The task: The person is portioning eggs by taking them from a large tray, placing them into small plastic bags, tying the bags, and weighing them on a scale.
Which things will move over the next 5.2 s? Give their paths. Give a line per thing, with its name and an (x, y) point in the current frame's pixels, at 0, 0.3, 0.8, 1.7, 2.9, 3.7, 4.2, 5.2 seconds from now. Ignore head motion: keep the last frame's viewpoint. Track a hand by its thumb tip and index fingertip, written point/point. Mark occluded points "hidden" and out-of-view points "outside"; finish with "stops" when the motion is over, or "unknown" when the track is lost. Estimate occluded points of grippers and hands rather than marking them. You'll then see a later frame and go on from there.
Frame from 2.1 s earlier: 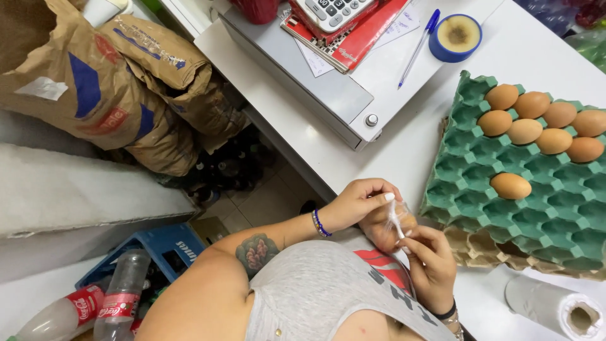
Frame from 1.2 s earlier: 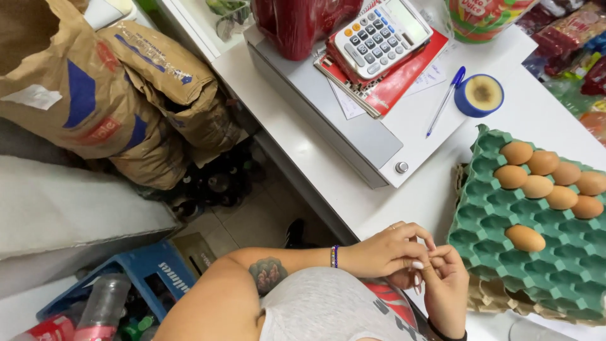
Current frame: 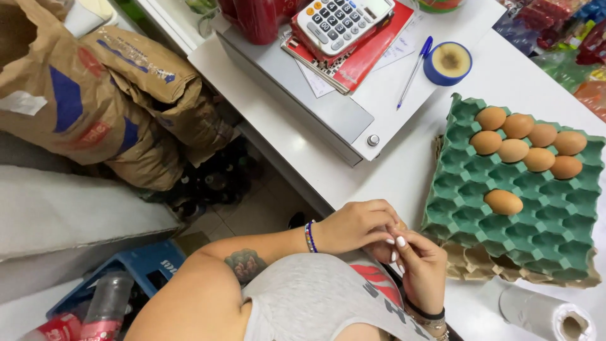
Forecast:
small knotted clear bag of eggs: (388, 244) (389, 249) (393, 246) (393, 239) (390, 241) (390, 240) (380, 258) outside
left hand: (394, 237)/(393, 234) (393, 238)/(392, 240) (391, 241)/(400, 234) (406, 230)/(403, 230) (393, 230)/(387, 234) (391, 248)/(396, 215) (363, 277)/(398, 233) outside
right hand: (398, 238)/(394, 231) (397, 238)/(393, 234) (399, 247)/(397, 248) (404, 236)/(407, 239) (394, 252)/(390, 257) (397, 269)/(408, 258) (359, 276)/(404, 252) outside

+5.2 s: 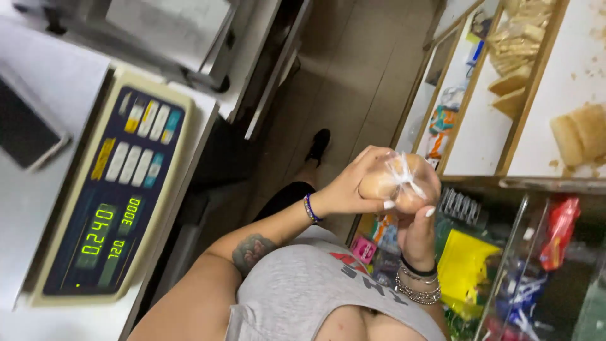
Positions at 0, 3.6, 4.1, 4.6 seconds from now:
left hand: (389, 207)/(394, 152) outside unknown
right hand: (439, 203)/(425, 164) outside outside outside

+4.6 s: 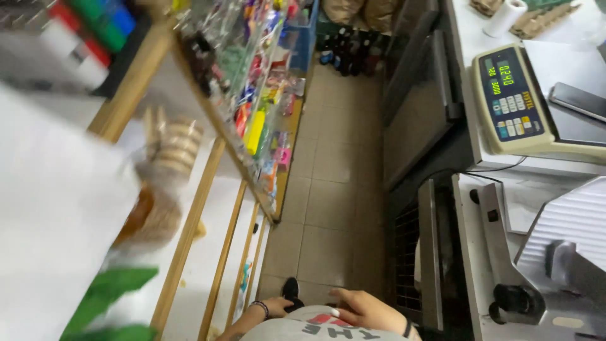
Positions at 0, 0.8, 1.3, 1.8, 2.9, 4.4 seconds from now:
white roll of plastic bags: (505, 18) (505, 18) (505, 18) (491, 20) outside outside
thin clear plastic bag: hidden hidden hidden hidden (525, 17) outside
left hand: (295, 317)/(295, 302) (364, 108)/(363, 109) (493, 23)/(505, 4) (494, 16)/(496, 32) outside outside
right hand: (332, 311)/(326, 295) (450, 85)/(446, 73) (491, 23)/(506, 25) (507, 12)/(511, 26) (553, 48)/(542, 55) outside

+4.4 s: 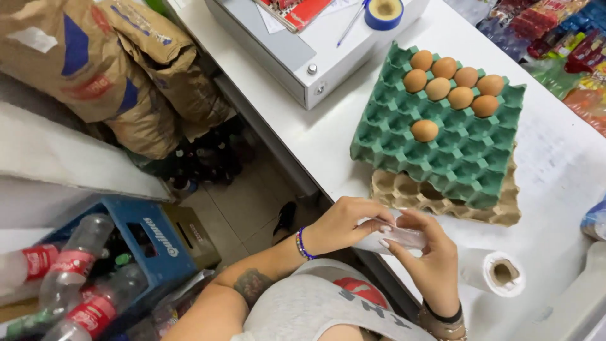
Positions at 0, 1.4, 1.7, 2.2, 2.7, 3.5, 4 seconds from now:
thin clear plastic bag: (393, 237) (350, 181) (346, 177) (340, 165) (328, 144) (313, 145) (322, 149)
darker brown egg: (485, 105) (485, 105) (485, 105) (485, 105) (485, 105) (492, 120) (448, 117)
left hand: (387, 228)/(392, 228) (361, 148)/(347, 155) (361, 152)/(358, 151) (335, 138)/(327, 141) (295, 132)/(298, 140) (288, 133)/(298, 129) (294, 144)/(314, 133)
right hand: (390, 240)/(405, 214) (391, 177)/(385, 190) (373, 193)/(380, 204) (361, 182)/(357, 183) (421, 156)/(431, 125) (490, 127)/(498, 117) (438, 138)/(458, 107)

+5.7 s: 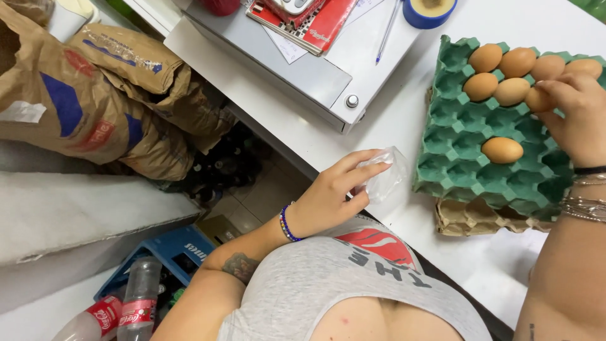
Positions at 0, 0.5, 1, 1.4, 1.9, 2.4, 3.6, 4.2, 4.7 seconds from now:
thin clear plastic bag: (384, 178) (377, 174) (364, 169) (377, 171) (378, 184) stops
light brown egg: (541, 99) (509, 140) (440, 151) (395, 159) (350, 166) stops
left hand: (360, 188)/(388, 167) (353, 189)/(374, 159) (364, 200)/(391, 174) (370, 186)/(385, 171) (312, 17)/outside (334, 23)/outside (288, 7)/outside (320, 8)/outside (322, 13)/outside
right hand: (536, 108)/(542, 78) (492, 158)/(519, 122) (361, 176)/(361, 178) (363, 158)/(368, 145) (355, 178)/(358, 158) (344, 177)/(352, 156) (350, 179)/(358, 159) stops

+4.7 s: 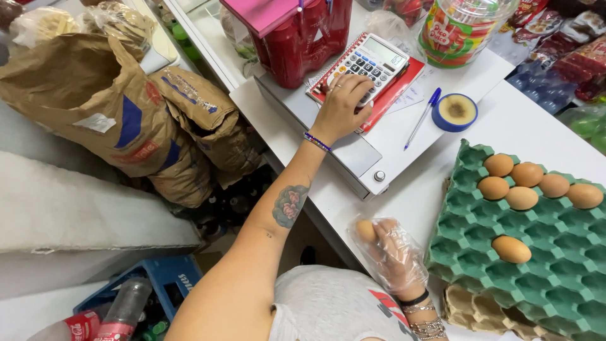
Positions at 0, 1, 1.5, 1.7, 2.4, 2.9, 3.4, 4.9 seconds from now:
left hand: (366, 102)/(373, 88) (334, 94)/(335, 66) (353, 95)/(361, 80) (366, 103)/(371, 92) (356, 98)/(365, 90) (360, 95)/(365, 76) (360, 100)/(367, 90) (339, 91)/(345, 67)
right hand: (366, 242)/(375, 225) (363, 244)/(374, 227) (364, 242)/(370, 225) (363, 244)/(372, 226) (363, 242)/(373, 226) (362, 242)/(373, 226) (362, 243)/(372, 227) (372, 237)/(359, 228)

